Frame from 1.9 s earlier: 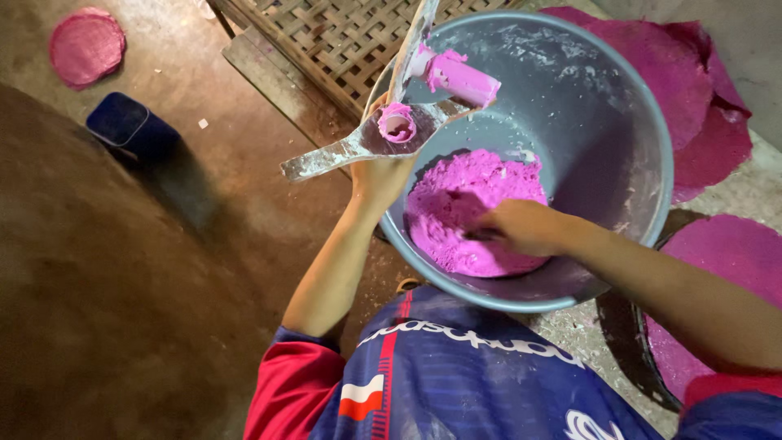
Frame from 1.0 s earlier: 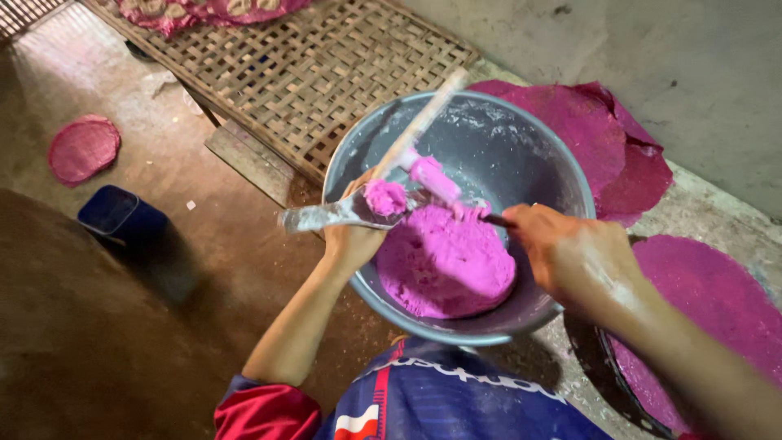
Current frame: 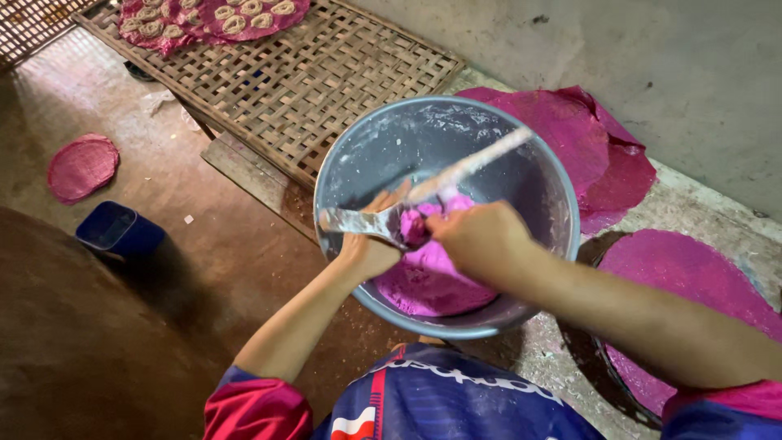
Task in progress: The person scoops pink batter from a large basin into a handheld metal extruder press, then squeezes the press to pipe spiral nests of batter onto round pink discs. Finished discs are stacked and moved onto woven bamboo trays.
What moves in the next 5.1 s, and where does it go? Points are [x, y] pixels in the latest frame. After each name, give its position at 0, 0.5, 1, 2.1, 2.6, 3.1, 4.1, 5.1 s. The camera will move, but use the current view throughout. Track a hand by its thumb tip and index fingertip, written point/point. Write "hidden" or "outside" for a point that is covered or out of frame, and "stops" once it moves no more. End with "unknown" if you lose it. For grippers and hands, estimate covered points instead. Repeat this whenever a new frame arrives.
handheld metal extruder press: [409, 214] [396, 215] [366, 178] [710, 364] [733, 379] [699, 342] [681, 324] [690, 304]
thin flat batter spatula: [428, 222] [409, 218] [408, 214] [395, 281] stops
left hand: [415, 233]/[406, 182] [405, 237]/[405, 192] [371, 193]/[359, 167] [685, 394]/[686, 359] [649, 285]/[727, 238] [612, 255]/[632, 245] [588, 223]/[626, 238] [588, 201]/[628, 217]
right hand: [450, 241]/[446, 229] [439, 240]/[439, 230] [427, 233]/[418, 208] [773, 422]/outside outside/[720, 434] [763, 390]/[720, 415] [748, 366]/[712, 379] [749, 339]/[705, 370]

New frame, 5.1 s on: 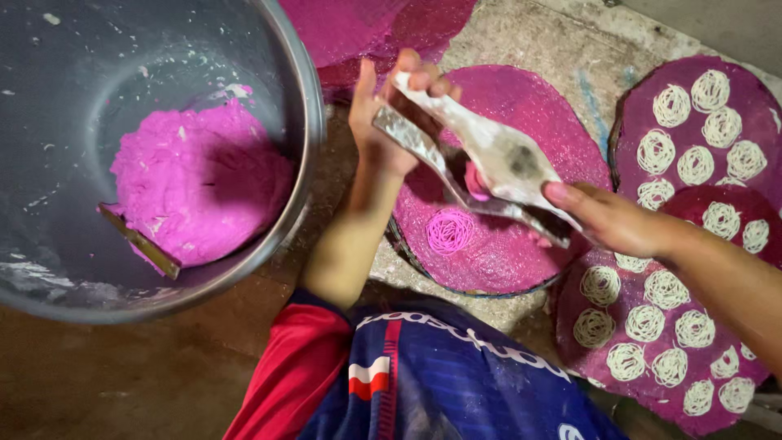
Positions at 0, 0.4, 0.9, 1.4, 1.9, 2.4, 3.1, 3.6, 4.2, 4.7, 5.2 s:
handheld metal extruder press: [495, 165] [482, 148] [482, 130] [480, 124] [503, 116] [492, 81] [495, 72] [516, 86] [535, 75] [546, 60] [551, 40]
left hand: [359, 55]/[404, 71] [353, 62]/[385, 72] [356, 49]/[388, 53] [402, 121]/[417, 119] [365, 2]/[417, 18] outside/[404, 8] [405, 14]/[450, 40] [395, 15]/[443, 14] outside outside [487, 6]/[486, 46]
right hand: [556, 188]/[529, 221] [527, 169]/[528, 202] [526, 152]/[528, 167] [530, 152]/[517, 165] [553, 133]/[537, 180] [536, 99]/[544, 138] [544, 94]/[540, 128] [568, 111]/[549, 152] [577, 91]/[568, 127] [586, 85]/[588, 113] [587, 78]/[587, 107]

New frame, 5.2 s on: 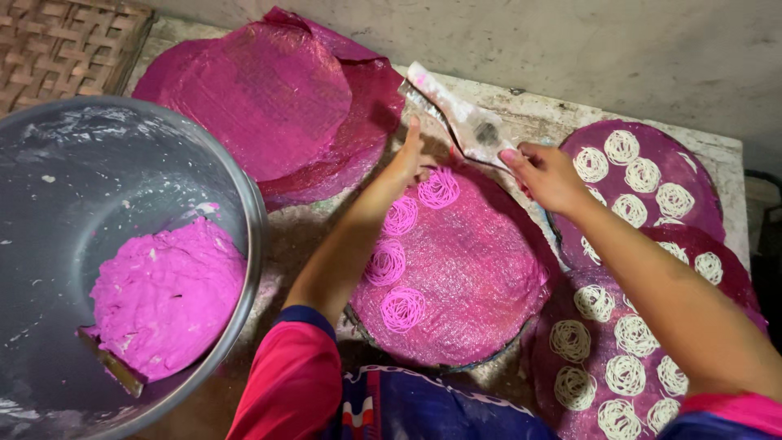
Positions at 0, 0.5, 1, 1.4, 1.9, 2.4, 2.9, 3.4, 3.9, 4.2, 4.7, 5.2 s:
handheld metal extruder press: [470, 128] [373, 208] outside [162, 307] [18, 270] [18, 296] [42, 277] [8, 281] outside [71, 296] [81, 279] [29, 267]
thin flat batter spatula: [111, 363] [111, 363] [151, 332] [173, 315] [194, 299] [160, 232] [185, 222] [216, 260] [245, 294] [208, 260] [158, 279] [195, 240]
left hand: [415, 110]/[426, 136] [399, 242]/[402, 191] outside/[182, 416] [129, 353]/[164, 334] [62, 311]/[42, 293] [47, 339]/[30, 303] [62, 332]/[72, 310] [70, 298]/outside [53, 289]/outside [90, 313]/[34, 264] [112, 299]/[73, 264] [49, 283]/outside
right hand: [507, 154]/[517, 176] [457, 270]/[470, 215] outside/[290, 429] [205, 238]/[189, 245] [228, 315]/[240, 311] [202, 242]/[176, 223] [210, 226]/[183, 218] [207, 267]/[220, 262] [226, 301]/[219, 300] [204, 269]/[205, 264] [171, 295]/[137, 278] [198, 274]/[184, 247]

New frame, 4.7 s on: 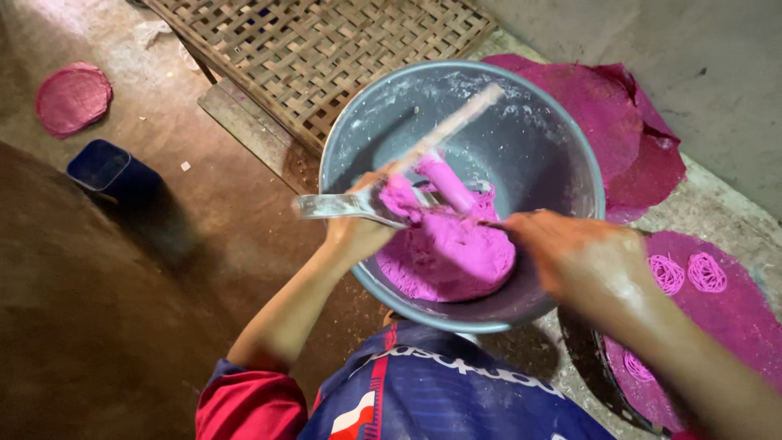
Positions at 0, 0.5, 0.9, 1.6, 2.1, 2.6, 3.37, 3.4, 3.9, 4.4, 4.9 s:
handheld metal extruder press: [401, 189] [404, 165] [418, 185] [415, 195] [531, 241] [604, 392] [777, 397] [771, 395] [705, 397] outside outside
thin flat batter spatula: [477, 221] [464, 203] [466, 219] [426, 215] [420, 229] [415, 243] stops
round pink disc on dark-rimmed tray: [687, 328] [687, 328] [687, 328] [687, 328] [687, 328] [687, 328] [637, 310] [634, 309] [725, 326] [623, 298] [676, 294]
left hand: [411, 216]/[401, 176] [399, 182]/[365, 122] [400, 180]/[396, 141] [416, 217]/[419, 184] [475, 304]/[490, 291] [593, 399]/[601, 367] [537, 305]/[531, 268] [532, 302]/[528, 266] [650, 251]/[737, 267] [544, 338]/[531, 309] [573, 312]/[577, 280]
right hand: [528, 242]/[509, 216] [485, 233]/[478, 205] [489, 234]/[471, 223] [464, 232]/[452, 214] [656, 242]/[583, 161] outside/[683, 430] outside/[760, 428] outside/[763, 430] outside/[678, 439] outside outside

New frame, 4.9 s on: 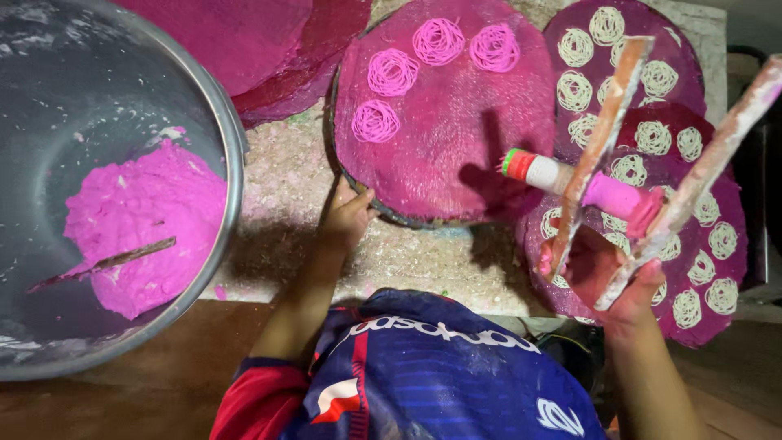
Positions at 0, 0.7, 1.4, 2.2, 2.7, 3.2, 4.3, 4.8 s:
handheld metal extruder press: [617, 198] [487, 197] [452, 154] [459, 140] [476, 143] [491, 127] [482, 115] [513, 132]
round pink disc on dark-rimmed tray: [442, 112] [455, 155] stops
left hand: [371, 191]/[364, 157] [330, 139]/[371, 112] [331, 87]/[351, 83] [344, 66]/[380, 63] [395, 167]/[400, 155] [379, 33]/[413, 45] [429, 79]/[450, 98] [389, 68]/[438, 69]
right hand: [668, 271]/[557, 226] [554, 226]/[502, 236] [504, 174]/[490, 221] [515, 160]/[510, 197] [527, 165]/[510, 186] [542, 148]/[527, 194] [529, 140]/[522, 160] [565, 163]/[541, 203]

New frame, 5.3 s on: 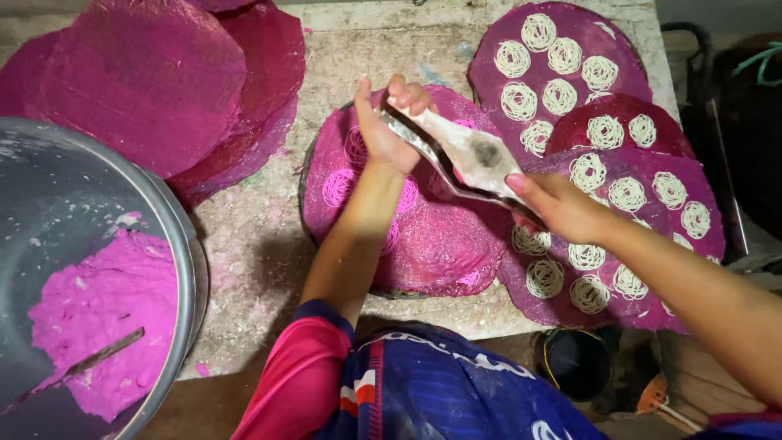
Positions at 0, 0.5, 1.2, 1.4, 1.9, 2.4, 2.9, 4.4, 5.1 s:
handheld metal extruder press: [470, 156] [478, 152] [503, 131] [491, 171] [437, 200] [444, 191] [447, 174] [27, 361] outside
thin flat batter spatula: [79, 367] [79, 367] [79, 367] [79, 367] [79, 367] [79, 367] [79, 367] hidden [41, 290]
left hand: [367, 80]/[393, 103] [379, 84]/[399, 101] [433, 128]/[439, 148] [391, 136]/[423, 138] [337, 141]/[359, 159] [344, 144]/[367, 159] [394, 152]/[432, 173] [100, 386]/[102, 370] [2, 389]/outside
right hand: [517, 175]/[520, 213] [523, 169]/[527, 201] [542, 157]/[537, 176] [542, 196]/[532, 229] [482, 214]/[484, 222] [490, 208]/[500, 219] [496, 197]/[503, 202] [48, 280]/outside [168, 231]/[163, 228]

